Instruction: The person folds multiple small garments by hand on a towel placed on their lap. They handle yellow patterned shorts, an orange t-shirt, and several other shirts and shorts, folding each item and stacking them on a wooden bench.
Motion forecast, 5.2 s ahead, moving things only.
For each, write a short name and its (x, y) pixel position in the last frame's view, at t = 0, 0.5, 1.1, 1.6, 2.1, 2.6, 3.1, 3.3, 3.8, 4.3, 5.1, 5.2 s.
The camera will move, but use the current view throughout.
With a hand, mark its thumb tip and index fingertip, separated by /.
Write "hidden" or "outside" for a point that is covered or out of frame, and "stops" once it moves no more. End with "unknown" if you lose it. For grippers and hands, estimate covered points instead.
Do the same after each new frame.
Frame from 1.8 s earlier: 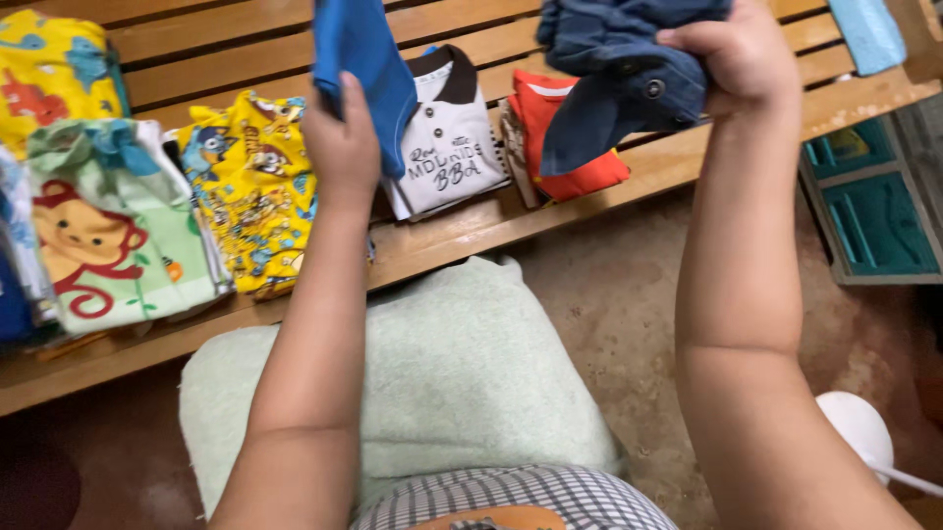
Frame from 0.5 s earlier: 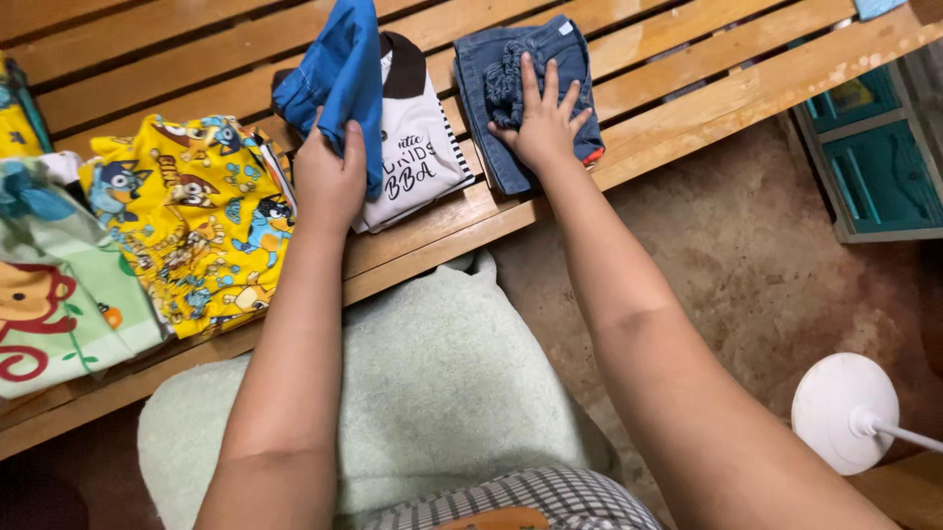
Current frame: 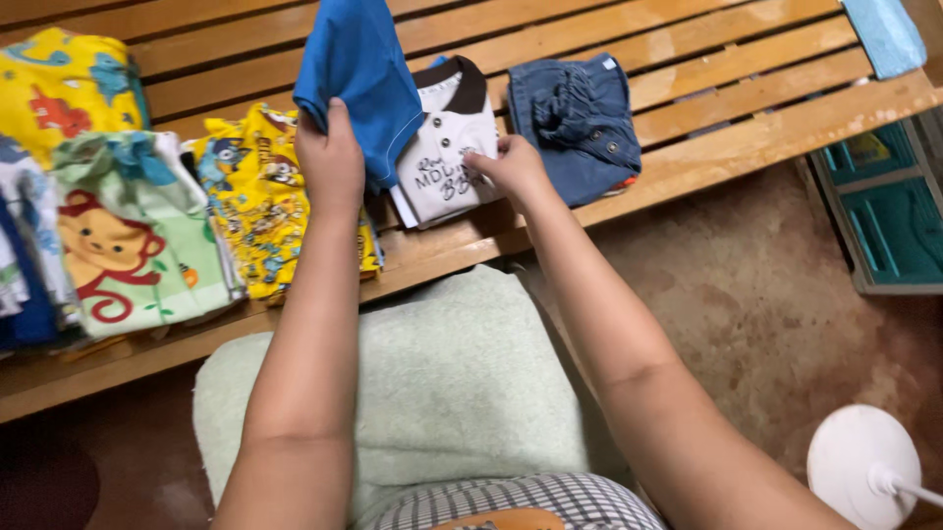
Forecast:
bright blue shorts: (358, 81) (372, 92) (367, 84) (396, 98) (380, 91) (348, 93) (433, 125) (428, 114) (398, 84) (414, 107) (383, 84) (390, 94)
white lettered polo with dark brown collar: (446, 143) (454, 146) (486, 122) (577, 120) (576, 121) (577, 130) stops
white shorts: hidden hidden hidden hidden hidden hidden hidden hidden (454, 163) (456, 179) (593, 112) (591, 118)
striped polo with black collar: hidden hidden (469, 173) (469, 173) (469, 173) (469, 173) (469, 173) (480, 149) (415, 125) (444, 137) (435, 82) (450, 100)
left hand: (336, 98)/(332, 81) (346, 113)/(347, 104) (342, 109)/(341, 88) (370, 121)/(370, 104) (352, 113)/(347, 93) (324, 109)/(311, 82) (453, 180)/(451, 124) (483, 190)/(450, 123) (402, 131)/(401, 121) (441, 165)/(414, 122) (401, 146)/(382, 100) (409, 156)/(395, 107)
right hand: (463, 159)/(485, 149) (469, 152)/(477, 156) (501, 140)/(492, 110) (606, 145)/(601, 125) (541, 126)/(568, 67) (509, 135)/(539, 86) (489, 163)/(506, 154) (479, 134)/(478, 133) (484, 159)/(489, 163) (461, 157)/(455, 145) (627, 121)/(619, 99) (626, 133)/(620, 111)

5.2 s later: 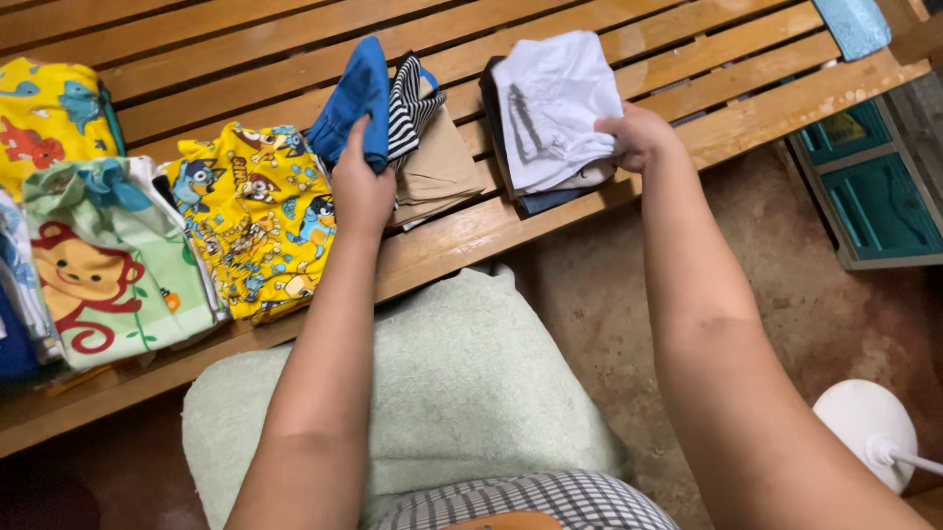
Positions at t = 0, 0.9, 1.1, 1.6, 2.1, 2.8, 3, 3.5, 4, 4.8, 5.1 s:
bright blue shorts: (354, 103) (344, 111) (359, 112) (376, 137) (369, 132) (407, 139) (400, 137) (352, 109) (261, 111) (247, 115) (293, 105)
striped polo with black collar: (408, 106) (403, 110) (404, 119) (410, 192) (474, 198) (565, 123) (557, 115) (501, 103) stops
beige shorts: (438, 165) (438, 165) (438, 165) (438, 165) (438, 165) (438, 165) (438, 165) (438, 165) (388, 156) (405, 161) (509, 152)
left hand: (380, 164)/(360, 115) (381, 169)/(361, 124) (408, 176)/(381, 124) (424, 179)/(408, 140) (347, 125)/(352, 122) (378, 132)/(380, 134) (371, 130)/(375, 128) (312, 111)/(315, 109) (217, 111)/(230, 102) (209, 115)/(230, 106) (261, 97)/(277, 100)
right hand: (595, 123)/(588, 102) (474, 126)/(506, 91) (425, 125)/(418, 141) (441, 173)/(430, 165) (522, 179)/(500, 156) (604, 149)/(596, 130) (577, 121)/(610, 66) (487, 119)/(508, 61) (425, 152)/(447, 125) (454, 147)/(443, 137) (551, 147)/(540, 124)

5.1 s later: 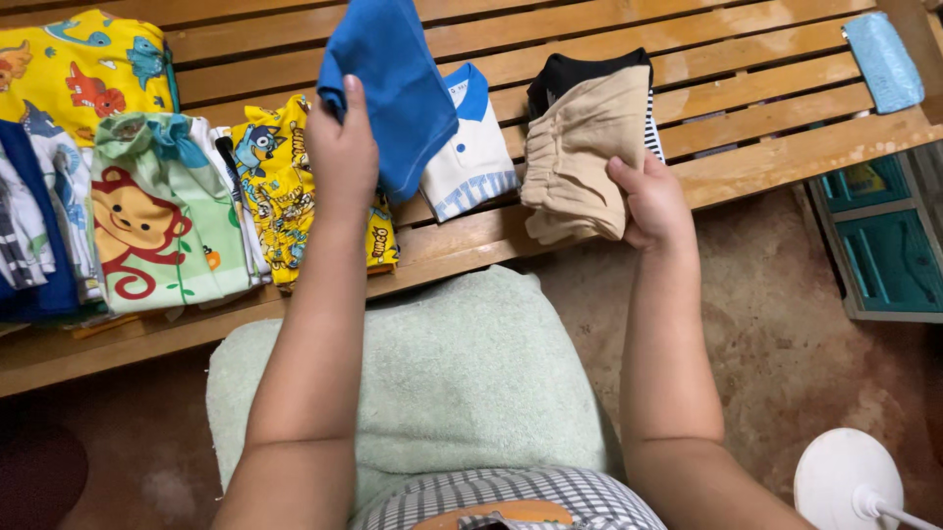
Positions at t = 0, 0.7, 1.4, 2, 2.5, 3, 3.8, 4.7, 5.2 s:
bright blue shorts: (390, 88) (311, 76) (568, 160) (684, 148) (647, 121) (635, 110) stops
beige shorts: (586, 155) (435, 151) (436, 147) (436, 147) (436, 147) (436, 147) (407, 122) (415, 90) (458, 140)
white polo with blue collar: (469, 147) (469, 147) (469, 147) (469, 147) (469, 147) (469, 147) (471, 137) (554, 93) (621, 120)
left hand: (352, 79)/(360, 84) (258, 82)/(277, 75) (582, 246)/(568, 184) (599, 143)/(613, 84) (602, 192)/(617, 141) (522, 171)/(516, 116) (427, 149)/(422, 141) (409, 95)/(408, 82) (490, 217)/(480, 158)
right hand: (608, 160)/(599, 137) (452, 134)/(442, 124) (595, 172)/(568, 167) (678, 180)/(654, 158) (644, 165)/(647, 154) (592, 150)/(615, 112) (496, 171)/(520, 165) (573, 83)/(564, 65) (649, 145)/(639, 130)

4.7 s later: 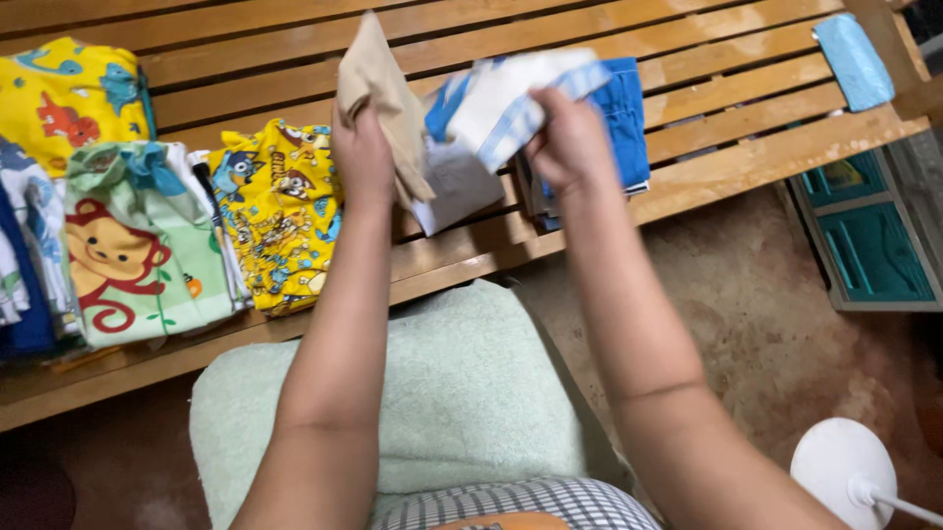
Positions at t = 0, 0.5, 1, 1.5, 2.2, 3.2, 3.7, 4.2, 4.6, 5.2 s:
beige shorts: (380, 103) (429, 150) (429, 150) (429, 150) (525, 146) (600, 125) (525, 121) stops
white polo with blue collar: (513, 103) (582, 123) (574, 121) (596, 122) (596, 122) hidden hidden hidden hidden hidden
pale polo with tan collar: (457, 184) (457, 184) (457, 184) (457, 184) (457, 184) (457, 184) (457, 184) (436, 167) (495, 199) (604, 127)
left hand: (376, 107)/(374, 94) (467, 224)/(454, 165) (459, 224)/(452, 168) (465, 216)/(453, 168) (530, 195)/(529, 178) (568, 142)/(576, 114) (489, 165)/(481, 123) (441, 193)/(391, 169) (461, 206)/(471, 172) (578, 169)/(537, 102)
right hand: (537, 88)/(528, 71) (618, 145)/(608, 130) (623, 159)/(666, 149) (551, 106)/(587, 67) (532, 161)/(512, 154) (584, 127)/(588, 97) (565, 125)/(569, 97) (500, 188)/(503, 178) (538, 177)/(491, 177) (629, 147)/(649, 114)

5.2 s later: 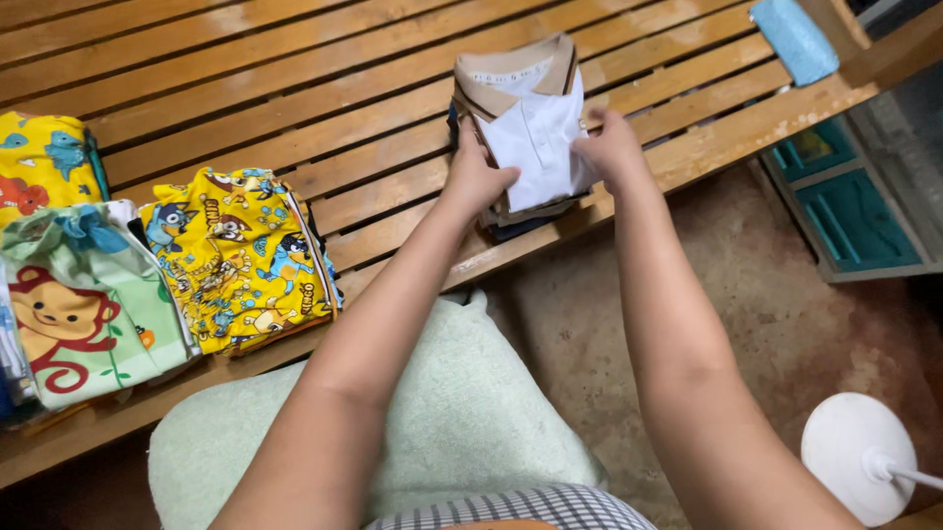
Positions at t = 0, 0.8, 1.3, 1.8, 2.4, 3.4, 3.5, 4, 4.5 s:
pale polo with tan collar: (528, 124) (505, 91) stops
yellow cartoon dog print shorts set: (239, 259) (239, 259) (239, 259) (239, 259) (167, 217) (246, 293) (295, 301) (399, 177) (402, 168)
left hand: (519, 166)/(471, 104) (496, 119)/(490, 81) (338, 243)/(339, 223) (285, 292)/(235, 237) (154, 232)/(208, 224) (257, 304)/(162, 243) (278, 289)/(197, 239) (392, 204)/(365, 147) (413, 215)/(393, 166)
right hand: (573, 138)/(589, 102) (497, 94)/(493, 68) (377, 149)/(382, 122) (273, 235)/(297, 220) (262, 205)/(269, 219) (324, 259)/(285, 243) (349, 255)/(327, 243) (438, 176)/(441, 124) (418, 211)/(415, 172)

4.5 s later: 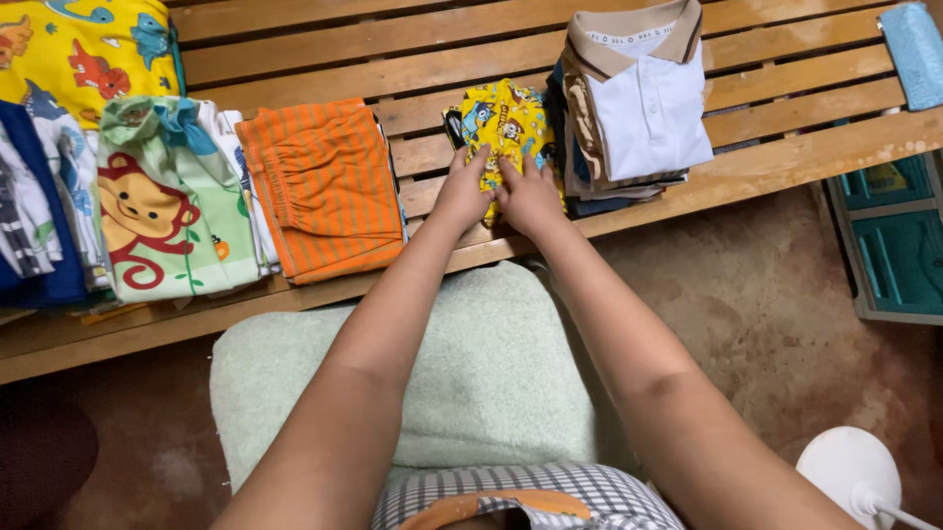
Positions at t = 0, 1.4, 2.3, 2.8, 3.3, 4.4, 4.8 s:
yellow cartoon dog print shorts set: (504, 147) (485, 169) stops
orange striped shorts set: (324, 188) (324, 188) (324, 188) (324, 188) (324, 188) (293, 136) (457, 210)
left hand: (493, 196)/(485, 144) (408, 239)/(381, 189) (370, 217)/(363, 185) (344, 203)/(346, 172) (377, 226)/(351, 170) (309, 194)/(319, 167) (437, 245)/(407, 188)
right hand: (499, 193)/(504, 155) (383, 185)/(375, 197) (379, 199)/(392, 196) (380, 228)/(398, 228) (394, 230)/(409, 224) (383, 142)/(327, 164) (484, 196)/(454, 181)

